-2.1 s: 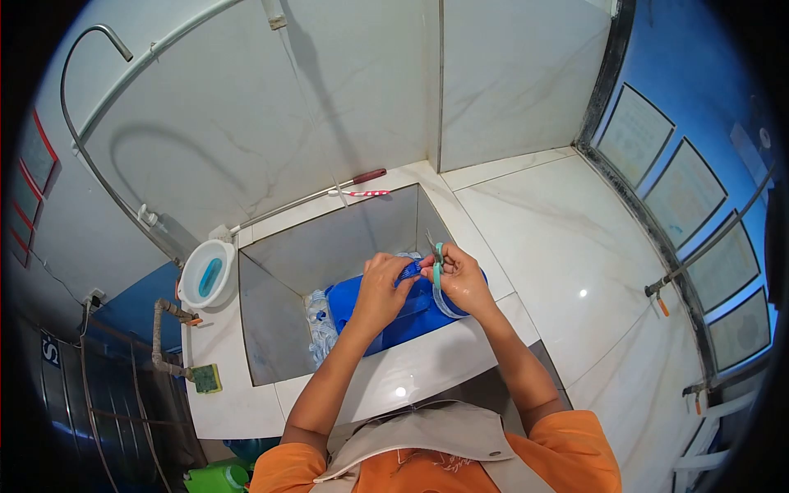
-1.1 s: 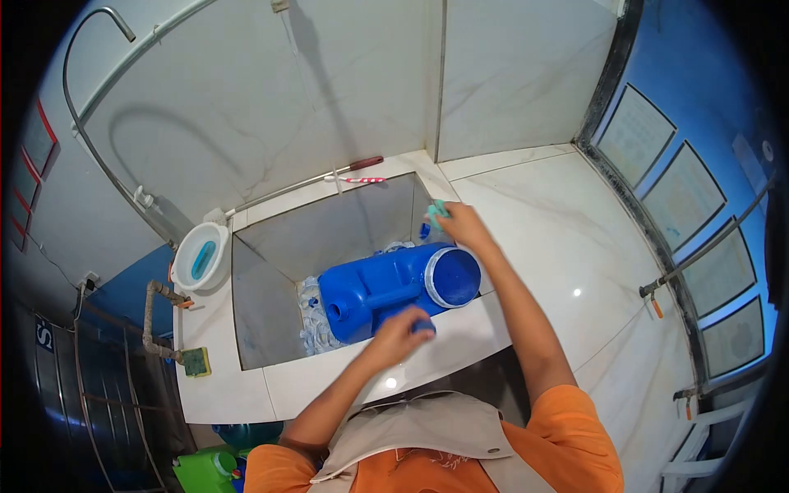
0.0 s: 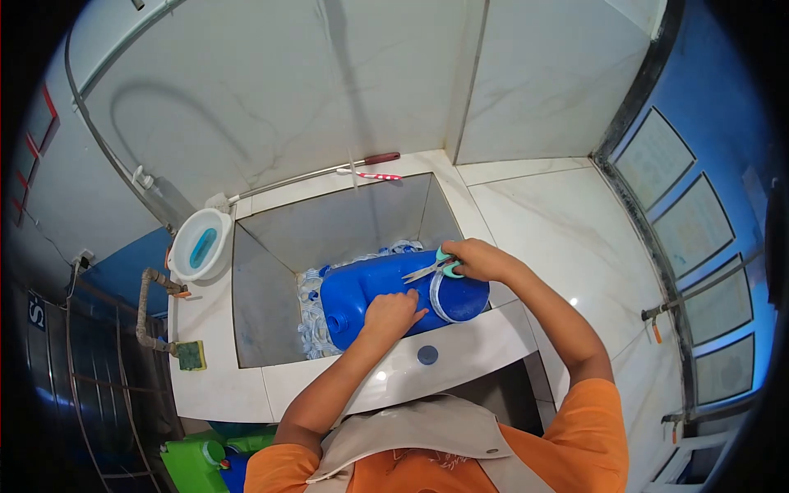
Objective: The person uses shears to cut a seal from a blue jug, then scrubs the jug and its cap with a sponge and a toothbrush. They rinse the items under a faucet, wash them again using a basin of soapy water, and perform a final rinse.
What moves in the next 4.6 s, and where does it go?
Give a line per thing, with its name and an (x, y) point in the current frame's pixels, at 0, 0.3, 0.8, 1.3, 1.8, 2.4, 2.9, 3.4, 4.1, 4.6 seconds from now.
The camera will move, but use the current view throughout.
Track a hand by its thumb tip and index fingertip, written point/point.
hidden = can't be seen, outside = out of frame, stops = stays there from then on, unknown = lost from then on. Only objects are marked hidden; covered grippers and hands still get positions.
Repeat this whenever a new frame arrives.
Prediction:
blue plastic jug: (388, 293) (381, 292) (363, 290) (327, 277) (325, 286) (333, 290) (333, 281) (335, 307) (318, 319) (321, 320)
teal-handled scissors: (436, 266) (422, 275) (442, 223) (392, 216) (397, 212) (285, 249) (328, 191) (391, 233) (363, 271) (322, 289)
large round blue lid: (462, 295) (452, 297) (416, 274) (280, 220) (252, 247) (273, 231) (296, 226) (313, 318) (318, 323) (314, 332)
white plastic seal strip: (436, 297) (422, 301) (452, 256) (330, 232) (299, 245) (275, 259) (397, 256) (404, 280) hidden hidden
left hand: (429, 309)/(408, 300) (415, 312)/(394, 303) (383, 301)/(359, 296) (293, 251)/(283, 264) (281, 252)/(282, 258) (303, 250)/(298, 259) (298, 268)/(286, 265) (287, 324)/(280, 308) (313, 327)/(290, 329) (295, 315)/(282, 327)
right hand: (454, 270)/(451, 256) (443, 271)/(436, 259) (452, 230)/(454, 220) (404, 219)/(406, 213) (402, 217)/(408, 208) (299, 254)/(299, 246) (330, 207)/(336, 201) (392, 240)/(401, 239) (354, 271)/(351, 274) (321, 295)/(318, 290)

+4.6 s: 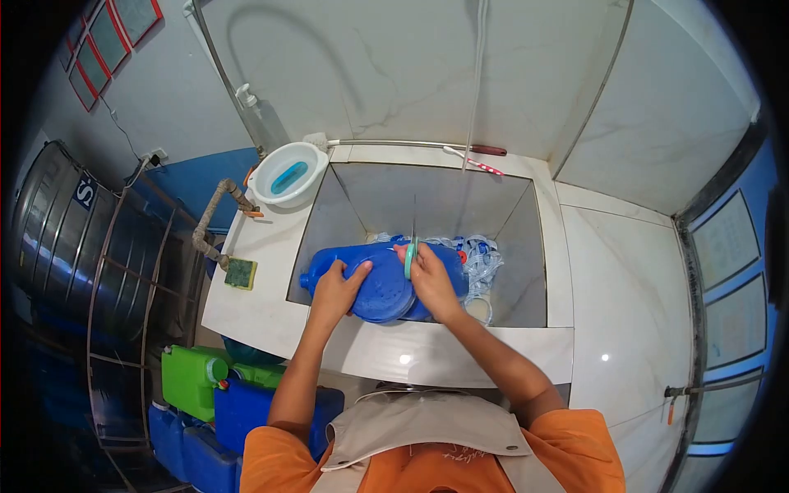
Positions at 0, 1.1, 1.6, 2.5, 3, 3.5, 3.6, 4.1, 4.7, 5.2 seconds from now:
teal-handled scissors: (411, 249) (455, 300) (456, 297) (521, 239) (566, 244) stops
small blue cap: (481, 352) (481, 352) (481, 352) (481, 352) (481, 352) (362, 288) (337, 273) (224, 271) (287, 216) (283, 227)
large round blue lid: (381, 288) (413, 354) stops
yellow and green sponge: (240, 274) (240, 274) (240, 274) (240, 274) (240, 274) (240, 274) (240, 274) (236, 263) (281, 179) (334, 209)
thin clear plastic seal ring: hidden (409, 301) (409, 300) (372, 187) hidden hidden hidden hidden hidden hidden
left hand: (373, 265)/(353, 273) (415, 272)/(419, 273) (415, 275)/(417, 277) (358, 132)/(364, 124) (347, 305)/(353, 291) (369, 274)/(383, 269) (336, 260)/(352, 255) (224, 264)/(234, 262) (285, 207)/(296, 203) (343, 195)/(354, 193)
right hand: (407, 254)/(404, 248) (456, 311)/(468, 313) (464, 305)/(465, 304) (520, 244)/(529, 240) (510, 299)/(518, 288) (379, 303)/(373, 277) (343, 285)/(336, 261) (243, 261)/(244, 249) (282, 194)/(284, 182) (340, 193)/(347, 196)

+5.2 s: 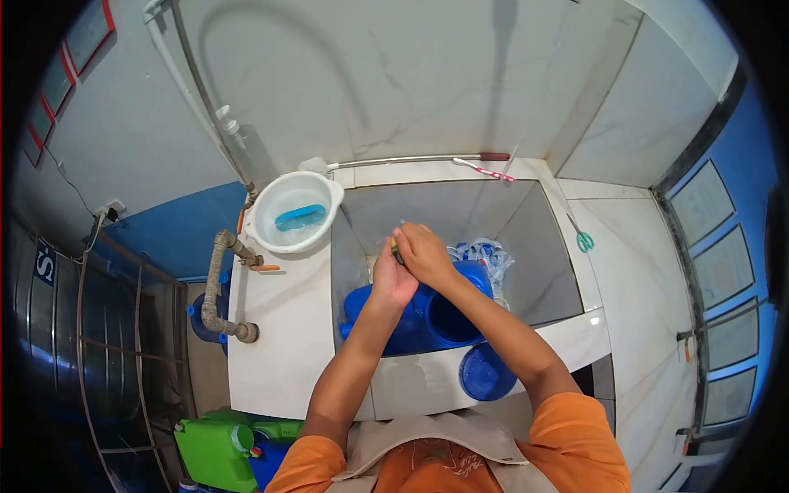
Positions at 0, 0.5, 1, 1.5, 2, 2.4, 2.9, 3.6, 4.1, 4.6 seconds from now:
small blue cap: (315, 279) (309, 291) (304, 303) stops
large round blue lid: (487, 372) (487, 372) (496, 371) (365, 342) (335, 256) (421, 239) (431, 248) (280, 319) (285, 284) (358, 255)
yellow and green sponge: (397, 253) (451, 282) (367, 226) (354, 217) (340, 209) (395, 241) (455, 210) (284, 224) (288, 237) (310, 229)
left hand: (394, 233)/(408, 229) (321, 292)/(316, 285) (491, 396)/(518, 359) (365, 367)/(353, 317) (319, 259)/(319, 243) (393, 231)/(410, 220) (423, 234)/(438, 221) (269, 321)/(274, 310) (246, 283)/(260, 266) (317, 240)/(333, 224)
right hand: (399, 233)/(404, 234) (443, 286)/(444, 274) (372, 216)/(376, 222) (301, 230)/(304, 217) (340, 217)/(334, 203) (407, 227)/(404, 221) (429, 211)/(431, 209) (286, 219)/(290, 216) (292, 237)/(297, 232) (322, 218)/(324, 218)

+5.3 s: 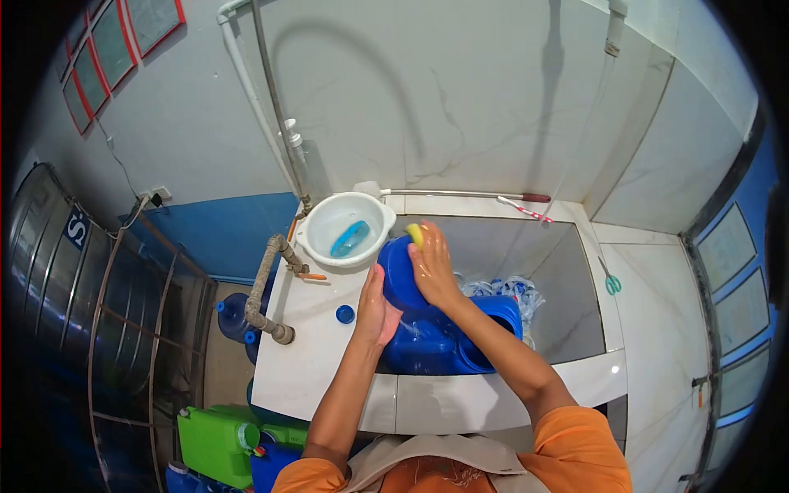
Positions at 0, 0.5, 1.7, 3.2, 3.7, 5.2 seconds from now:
blue plastic jug: (446, 338) (446, 338) (447, 339) (472, 293) (455, 297) (438, 308)
large round blue lid: (406, 274) (315, 318) (318, 327) stops
yellow and green sponge: (415, 234) (352, 224) (349, 232) (498, 239) (460, 265) (445, 240)
light blue scrub brush: (349, 239) (346, 239) (452, 199) stops
left hand: (376, 260)/(394, 248) (329, 330)/(327, 316) (423, 353)/(424, 334) (473, 261)/(453, 272) (441, 273)/(430, 288) (409, 287)/(406, 299)
right hand: (403, 257)/(407, 233) (346, 233)/(358, 220) (342, 244)/(336, 227) (497, 244)/(498, 231) (469, 258)/(470, 247) (441, 256)/(441, 246)

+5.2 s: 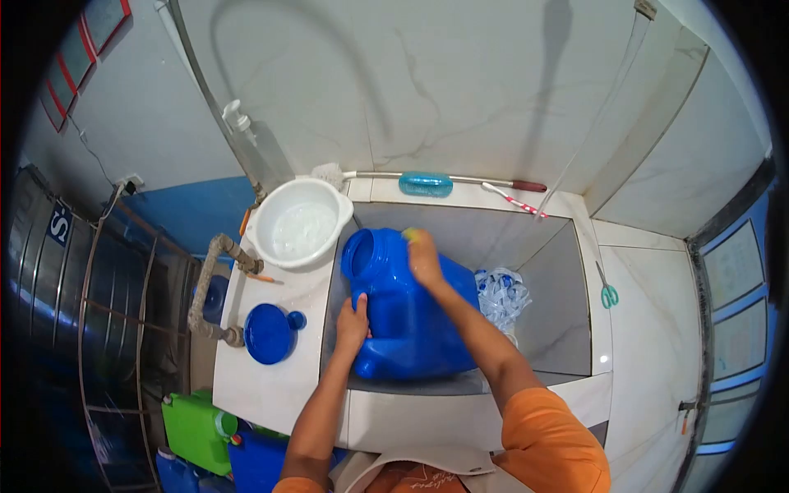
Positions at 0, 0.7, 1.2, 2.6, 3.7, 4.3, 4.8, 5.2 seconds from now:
blue plastic jug: (407, 308) (430, 299) (423, 300) (423, 297) (450, 309) (447, 313) (437, 295) (433, 295)
yellow and green sponge: (413, 235) (435, 295) (451, 337) (439, 299) (453, 234) (475, 250) (464, 290) (476, 305)
left hand: (365, 292)/(365, 303) (392, 282)/(378, 289) (372, 274)/(365, 287) (372, 283)/(371, 299) (440, 273)/(425, 261) (446, 298)/(437, 277) (405, 251)/(399, 250) (401, 248)/(395, 250)
right hand: (406, 255)/(408, 243) (406, 326)/(396, 313) (442, 337)/(439, 328) (437, 305)/(445, 283) (464, 237)/(467, 232) (479, 232)/(467, 239) (461, 293)/(470, 278) (471, 297)/(467, 294)

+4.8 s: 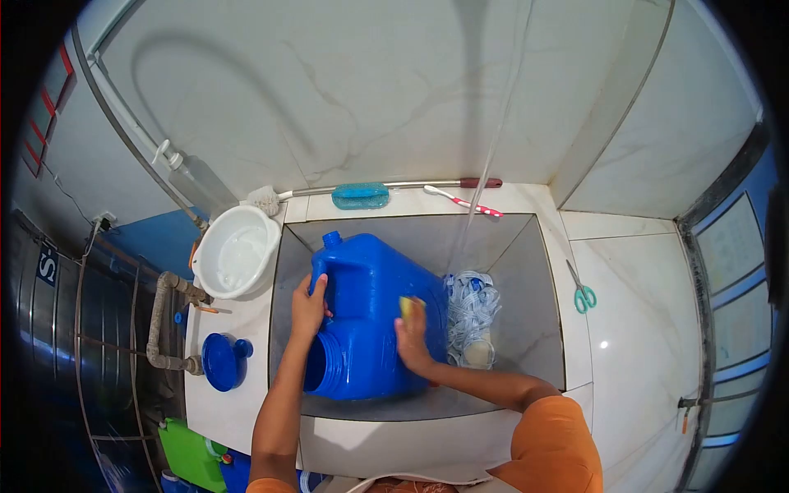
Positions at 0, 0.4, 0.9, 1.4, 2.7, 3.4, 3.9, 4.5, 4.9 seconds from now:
blue plastic jug: (372, 318) (367, 318) (372, 320) (382, 316) (440, 317) (389, 357) (393, 328) (423, 339) (415, 425)
yellow and green sponge: (408, 307) (435, 317) (374, 310) (396, 339) (454, 277) (436, 302) (467, 278) (459, 279) hidden
left hand: (330, 275)/(329, 272) (325, 273)/(325, 274) (357, 273)/(343, 263) (354, 263)/(331, 247) (444, 283)/(427, 284) (349, 369)/(340, 353) (361, 324)/(353, 312) (432, 334)/(422, 310) (431, 464)/(429, 452)
right hand: (404, 311)/(415, 293) (427, 310)/(425, 305) (382, 309)/(378, 298) (393, 343)/(399, 324) (470, 276)/(472, 263) (445, 307)/(438, 297) (471, 278)/(469, 279) (467, 282)/(465, 270) unknown

